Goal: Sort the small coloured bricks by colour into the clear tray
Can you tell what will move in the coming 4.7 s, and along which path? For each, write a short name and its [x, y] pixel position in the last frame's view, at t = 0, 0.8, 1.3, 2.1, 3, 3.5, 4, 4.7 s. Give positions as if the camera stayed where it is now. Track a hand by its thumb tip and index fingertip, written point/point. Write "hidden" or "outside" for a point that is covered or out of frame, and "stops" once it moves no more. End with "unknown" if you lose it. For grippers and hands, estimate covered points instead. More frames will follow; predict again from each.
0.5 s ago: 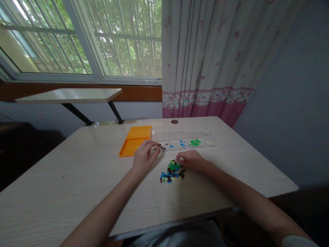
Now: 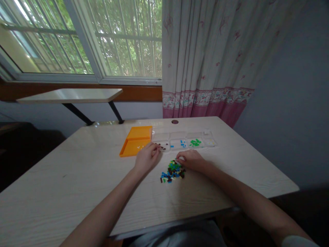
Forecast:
small green brick: hidden hidden [174, 158] [192, 140] hidden hidden hidden hidden
small white brick: hidden hidden hidden hidden [172, 159] [169, 152] [150, 144] hidden
left hand: [159, 150]/[160, 148] [171, 160]/[172, 159] [171, 158]/[173, 158] [167, 160]/[169, 159] [171, 159]/[172, 159] [166, 154]/[168, 153] [149, 146]/[149, 146] [147, 147]/[148, 147]
right hand: [178, 160]/[178, 159] [174, 157]/[174, 161] [175, 159]/[175, 158] [193, 141]/[192, 140] [174, 160]/[174, 158] [177, 159]/[175, 158] [180, 162]/[177, 161] [179, 159]/[178, 159]

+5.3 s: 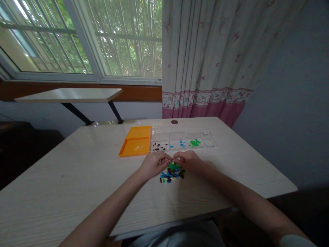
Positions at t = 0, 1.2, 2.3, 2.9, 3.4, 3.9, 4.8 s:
small brown brick: [172, 160] [156, 142] hidden hidden hidden hidden hidden
small green brick: hidden hidden [173, 161] [180, 148] [185, 142] [195, 138] hidden
left hand: [169, 161]/[170, 161] [154, 145]/[154, 145] [170, 160]/[171, 160] [166, 161]/[172, 161] [165, 162]/[168, 163] [166, 161]/[168, 163] [172, 156]/[172, 158]
right hand: [175, 161]/[174, 159] [178, 159]/[177, 158] [176, 160]/[174, 158] [182, 149]/[181, 148] [188, 144]/[186, 143] [197, 140]/[195, 138] [176, 155]/[175, 155]

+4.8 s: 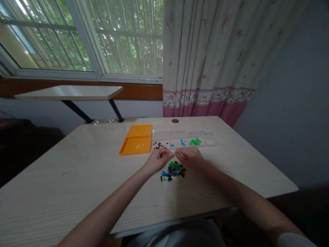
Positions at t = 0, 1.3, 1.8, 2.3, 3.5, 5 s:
small pale yellow brick: [174, 153] [207, 138] hidden hidden hidden hidden
small white brick: hidden hidden hidden [174, 156] [166, 148] hidden
left hand: [173, 155]/[173, 157] [167, 159]/[172, 158] [168, 159]/[169, 159] [172, 156]/[172, 158] [164, 151]/[166, 148] [170, 157]/[171, 157]
right hand: [177, 154]/[176, 154] [208, 138]/[207, 139] [198, 141]/[196, 142] [175, 158]/[176, 156] [177, 158]/[172, 155] [175, 158]/[174, 158]

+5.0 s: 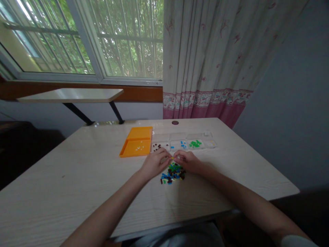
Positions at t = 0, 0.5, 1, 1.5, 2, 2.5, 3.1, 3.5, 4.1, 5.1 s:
small yellow brick: [173, 158] [182, 147] [182, 146] [211, 141] hidden hidden hidden hidden hidden hidden
small pale yellow brick: hidden hidden hidden hidden hidden hidden [180, 147] [181, 147] [209, 142] hidden
left hand: [170, 159]/[171, 159] [166, 163]/[173, 164] [166, 162]/[171, 162] [165, 159]/[167, 160] [167, 158]/[168, 160] [171, 158]/[173, 159] [169, 164]/[173, 164] [170, 165]/[173, 166] [171, 165]/[172, 167] [168, 162]/[169, 164]
right hand: [175, 160]/[174, 160] [182, 149]/[181, 149] [184, 148]/[183, 147] [213, 140]/[213, 140] [185, 152]/[183, 152] [174, 160]/[174, 159] [183, 149]/[180, 149] [185, 149]/[182, 148] [211, 141]/[211, 141] [183, 150]/[181, 149]

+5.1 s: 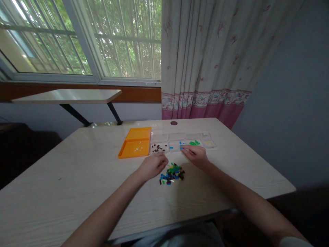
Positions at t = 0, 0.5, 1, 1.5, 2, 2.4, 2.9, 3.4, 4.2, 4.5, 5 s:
small green brick: hidden hidden hidden [171, 157] [171, 157] [171, 157] [171, 158] [171, 158] [184, 145] [185, 144] [195, 142]
left hand: [167, 163]/[168, 165] [167, 164]/[168, 166] [168, 161]/[169, 163] [170, 158]/[170, 158] [170, 159]/[170, 159] [171, 158]/[170, 161] [171, 159]/[171, 161] [171, 159]/[171, 161] [168, 165]/[169, 166] stops
right hand: [182, 150]/[180, 149] [184, 147]/[182, 145] [183, 145]/[181, 142] [173, 160]/[172, 159] [173, 160]/[173, 159] [173, 159]/[172, 158] [174, 160]/[172, 159] [174, 160]/[172, 159] [185, 146]/[184, 146] [187, 146]/[185, 145] [197, 143]/[196, 143]

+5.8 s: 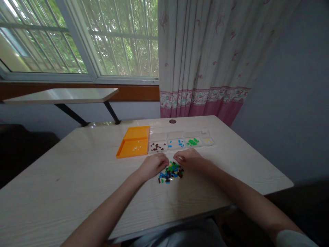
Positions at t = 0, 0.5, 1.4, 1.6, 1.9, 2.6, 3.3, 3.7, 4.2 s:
small pale yellow brick: hidden [171, 158] [171, 157] [177, 150] [181, 145] [184, 143] [204, 138] hidden hidden
right hand: [177, 159]/[175, 159] [173, 160]/[172, 160] [174, 160]/[173, 159] [178, 152]/[177, 152] [184, 147]/[182, 147] [188, 144]/[186, 143] [207, 138]/[206, 139] [181, 155]/[179, 155] [174, 163]/[172, 162]

